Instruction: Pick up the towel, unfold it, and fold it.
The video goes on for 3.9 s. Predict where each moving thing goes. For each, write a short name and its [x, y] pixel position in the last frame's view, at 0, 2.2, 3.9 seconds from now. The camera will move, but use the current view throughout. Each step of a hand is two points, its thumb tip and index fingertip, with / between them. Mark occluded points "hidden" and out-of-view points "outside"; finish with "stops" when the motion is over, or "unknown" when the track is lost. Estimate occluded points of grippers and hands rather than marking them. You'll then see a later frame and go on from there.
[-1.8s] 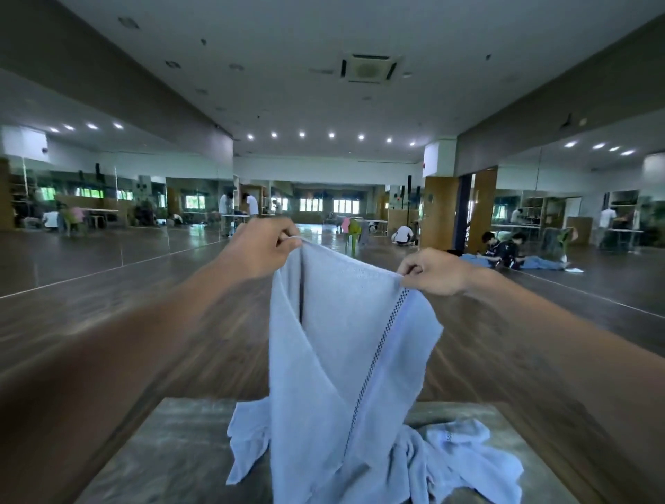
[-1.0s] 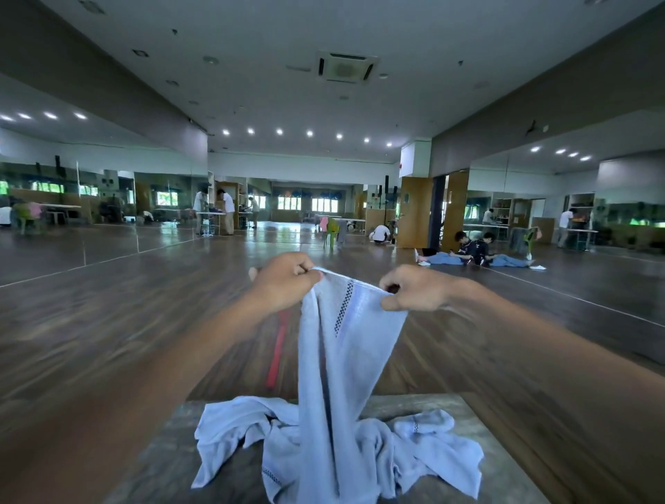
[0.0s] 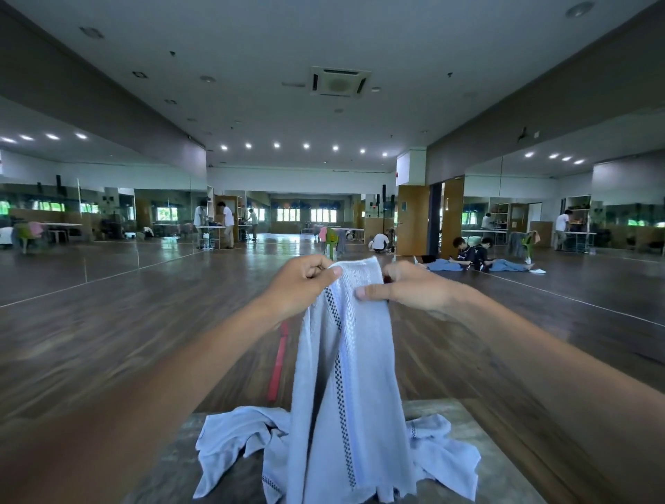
white towel with checkered stripe: [348, 385] [292, 340] outside
left hand: [342, 267]/[339, 281] [190, 204]/[191, 202] [212, 486]/[208, 486]
right hand: [352, 296]/[357, 297] [395, 195]/[388, 198] [392, 457]/[392, 460]

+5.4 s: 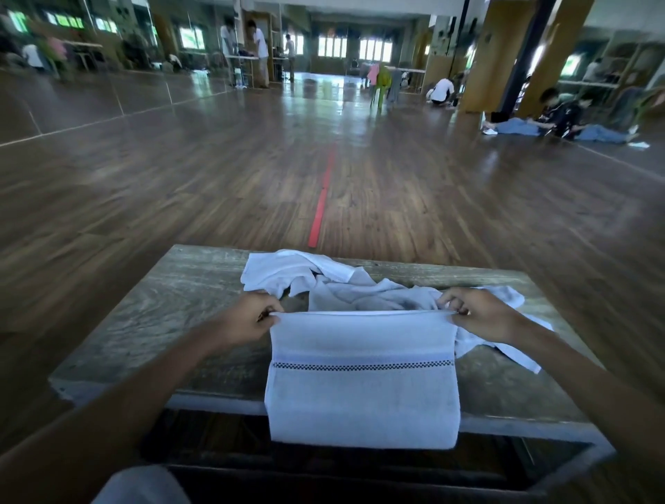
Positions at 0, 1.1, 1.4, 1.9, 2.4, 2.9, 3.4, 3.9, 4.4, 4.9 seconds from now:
white towel with checkered stripe: [363, 376] [385, 336] [398, 349] [379, 267] [368, 379] [360, 368] [363, 360] [366, 347] [385, 333] [379, 351]
left hand: [275, 319]/[282, 322] [254, 235]/[255, 226] [253, 254]/[252, 249] [260, 190]/[262, 189] [254, 368]/[254, 365] [277, 333]/[280, 333] [294, 324]/[295, 323] [275, 312]/[282, 307] [261, 280]/[271, 273] [266, 303]/[272, 297]
right hand: [453, 319]/[440, 311] [551, 260]/[540, 268] [560, 260]/[547, 268] [526, 198]/[511, 200] [485, 372]/[483, 377] [446, 349]/[437, 346] [438, 332]/[432, 328] [466, 330]/[463, 324] [506, 294]/[498, 294] [493, 324]/[488, 317]

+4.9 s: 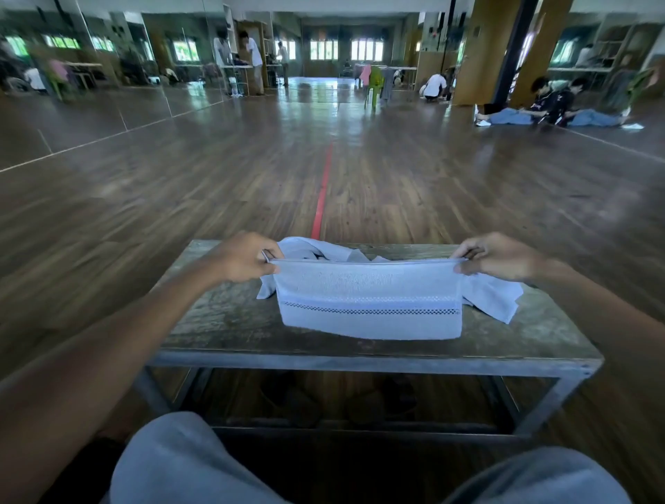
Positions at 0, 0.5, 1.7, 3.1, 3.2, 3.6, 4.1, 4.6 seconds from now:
white towel with checkered stripe: [369, 299] [352, 313] [350, 326] [373, 311] [375, 312] [381, 318] [382, 326] [360, 296]
left hand: [277, 267]/[282, 263] [274, 331]/[275, 324] [305, 330]/[301, 314] [373, 327]/[372, 318] [389, 333]/[392, 324] [412, 357]/[418, 350] [371, 297]/[373, 284] [368, 272]/[351, 274]
right hand: [458, 273]/[453, 268] [433, 331]/[428, 325] [382, 322]/[399, 296] [374, 261]/[379, 278] [393, 286]/[392, 289] [413, 293]/[402, 295] [399, 306]/[393, 297] [378, 283]/[375, 270]

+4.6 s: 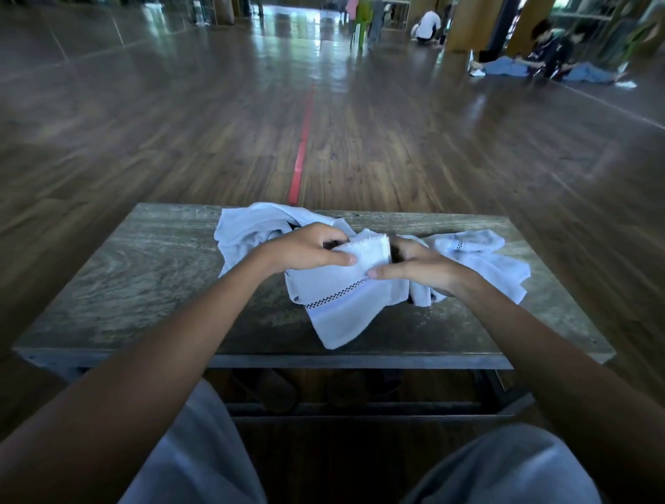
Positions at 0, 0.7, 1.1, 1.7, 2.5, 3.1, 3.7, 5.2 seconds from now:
white towel with checkered stripe: [345, 288] [341, 335] [342, 334] [342, 340] [347, 352] [345, 346] [336, 318] [351, 321]
left hand: [355, 257]/[334, 259] [313, 303]/[314, 300] [307, 295]/[302, 303] [314, 296]/[312, 297] [320, 310]/[317, 309] [315, 300]/[304, 308] [302, 337]/[301, 339] [348, 334]/[340, 308]
right hand: [368, 273]/[364, 252] [361, 292]/[361, 289] [367, 304]/[376, 309] [375, 306]/[379, 303] [376, 313]/[381, 313] [364, 304]/[366, 286] [338, 300]/[348, 270] [391, 358]/[392, 354]

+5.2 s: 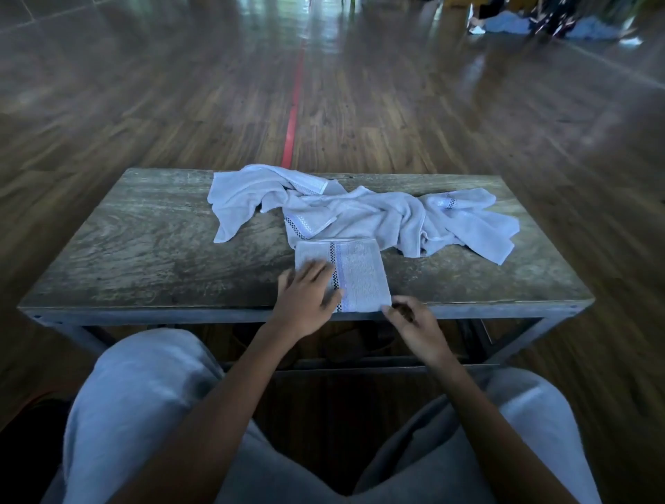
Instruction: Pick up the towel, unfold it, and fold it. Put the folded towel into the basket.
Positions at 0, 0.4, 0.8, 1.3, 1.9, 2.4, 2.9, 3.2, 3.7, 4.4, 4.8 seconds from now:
white towel with checkered stripe: [345, 274] [342, 274] [343, 275] [343, 276] [340, 278] [338, 279] [341, 280] [343, 272] [224, 341] outside outside
left hand: [342, 285]/[334, 262] [340, 289]/[335, 260] [339, 288]/[334, 259] [340, 287]/[333, 258] [338, 293]/[321, 258] [320, 282]/[301, 254] [309, 269]/[291, 250] [309, 261]/[298, 244] [187, 325]/[156, 297] outside outside
right hand: [384, 307]/[384, 304] [370, 302]/[367, 293] [373, 300]/[373, 292] [375, 305]/[375, 308] [377, 289]/[404, 308] [361, 272]/[378, 252] [361, 273]/[375, 279] [370, 260]/[380, 257] [277, 291]/[263, 283] outside [50, 442]/[22, 442]

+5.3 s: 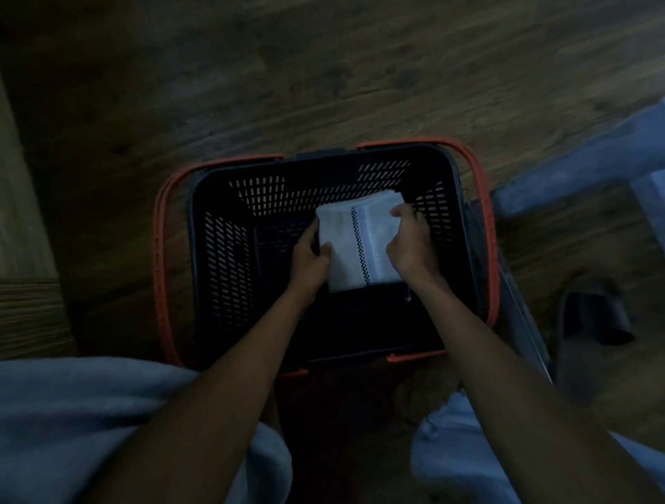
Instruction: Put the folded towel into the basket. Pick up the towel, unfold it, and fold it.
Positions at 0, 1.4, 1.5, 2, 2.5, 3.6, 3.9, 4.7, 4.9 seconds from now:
white towel with checkered stripe: [362, 241] [410, 377] [410, 377] hidden hidden hidden hidden hidden hidden
left hand: [328, 247]/[321, 218] outside unknown

